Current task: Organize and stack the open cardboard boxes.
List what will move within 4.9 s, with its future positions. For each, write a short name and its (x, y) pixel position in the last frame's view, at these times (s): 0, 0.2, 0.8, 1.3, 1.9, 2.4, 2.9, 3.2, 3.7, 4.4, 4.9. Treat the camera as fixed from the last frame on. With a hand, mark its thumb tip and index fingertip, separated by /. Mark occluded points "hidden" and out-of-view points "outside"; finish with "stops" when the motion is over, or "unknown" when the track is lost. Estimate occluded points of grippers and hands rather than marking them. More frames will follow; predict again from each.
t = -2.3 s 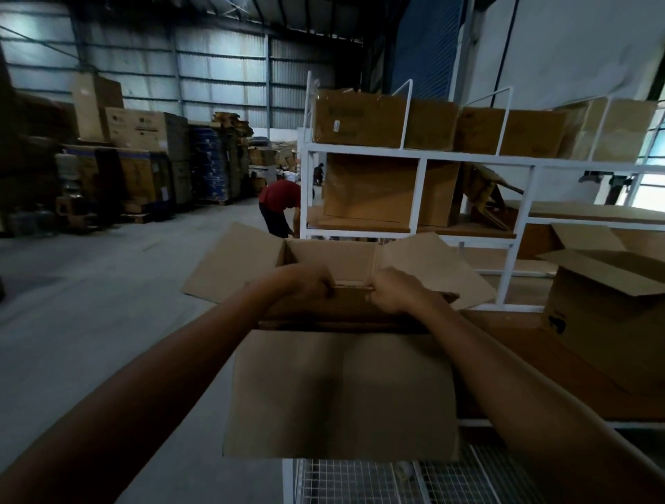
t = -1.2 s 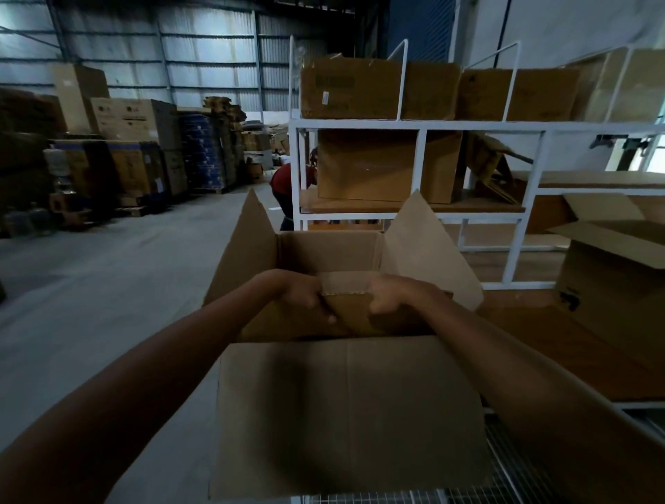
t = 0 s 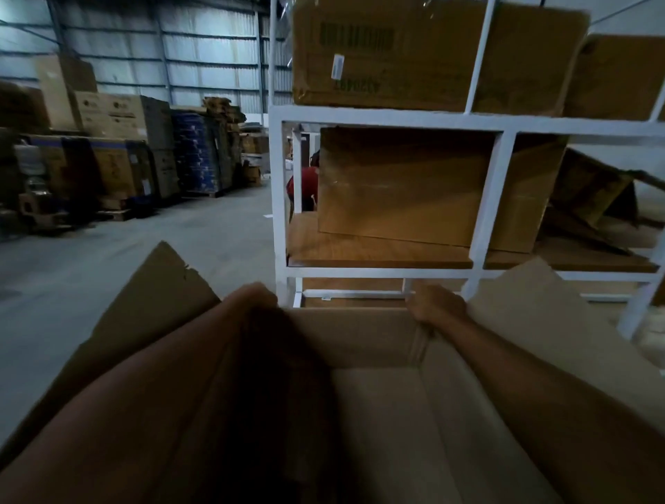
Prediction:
large open cardboard box: (348, 400) (346, 407) (359, 467) (346, 487) outside outside stops
left hand: (273, 298)/(267, 300) (279, 308)/(266, 303) (255, 290)/(248, 292) (277, 340)/(271, 339) (321, 353)/(306, 304) unknown
right hand: (409, 293)/(415, 298) (408, 305)/(417, 305) (464, 324)/(477, 307) (407, 348)/(409, 351) (449, 383)/(448, 343) unknown

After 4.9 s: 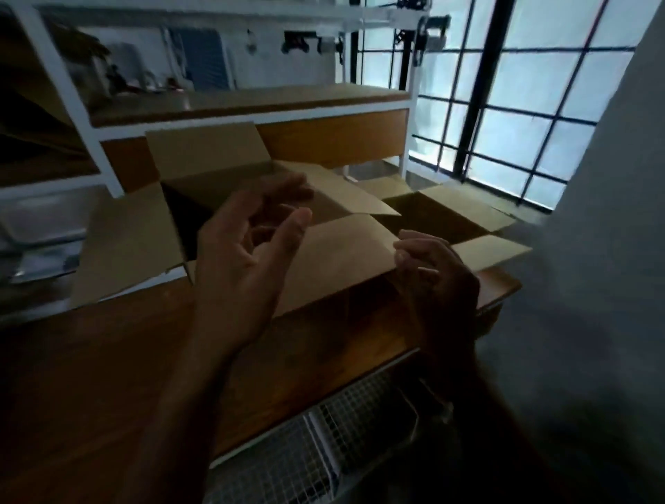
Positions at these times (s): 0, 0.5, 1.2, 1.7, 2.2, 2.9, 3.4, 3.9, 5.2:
medium deep cardboard box: (260, 234) (278, 250) (302, 272) (290, 356) outside hidden hidden hidden hidden
left hand: (303, 206)/(304, 175) (216, 223)/(183, 209) (227, 369)/(113, 493) outside unknown
right hand: (399, 251)/(396, 243) (338, 208)/(329, 201) (397, 280)/(434, 281) (434, 374)/(437, 389) (126, 318)/(124, 321) unknown

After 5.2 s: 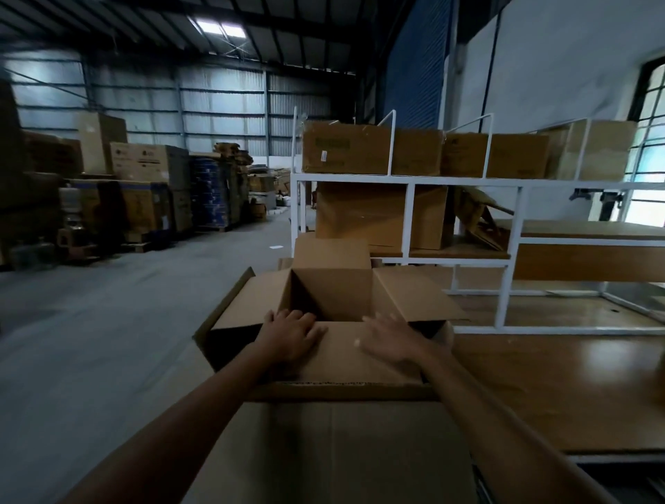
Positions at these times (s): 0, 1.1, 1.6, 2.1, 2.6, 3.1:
medium deep cardboard box: (332, 312) (381, 340) hidden hidden hidden hidden
left hand: (323, 325)/(314, 325) (487, 436)/(467, 386) outside outside outside outside
right hand: (356, 341)/(363, 311) (545, 473)/(563, 416) outside outside outside outside

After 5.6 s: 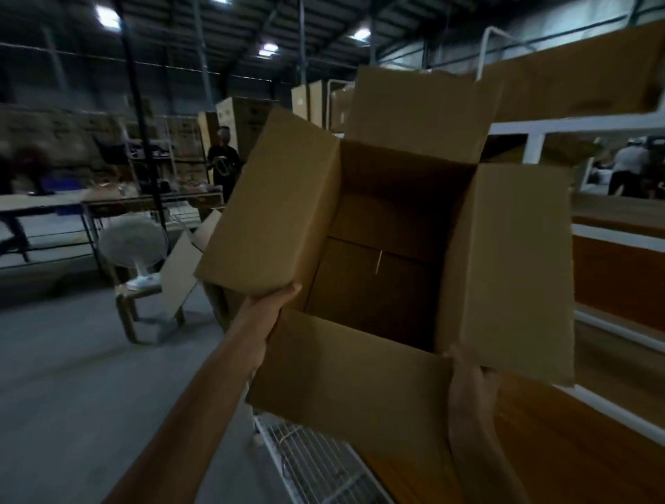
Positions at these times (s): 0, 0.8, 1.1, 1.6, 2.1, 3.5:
small open cardboard box: (382, 260) (280, 170) (256, 157) (253, 156) (259, 172) (226, 198)
left hand: (306, 285)/(285, 283) (209, 166)/(213, 174) (188, 152)/(197, 162) (194, 155)/(200, 165) (216, 168)/(221, 174) (205, 178)/(208, 173)

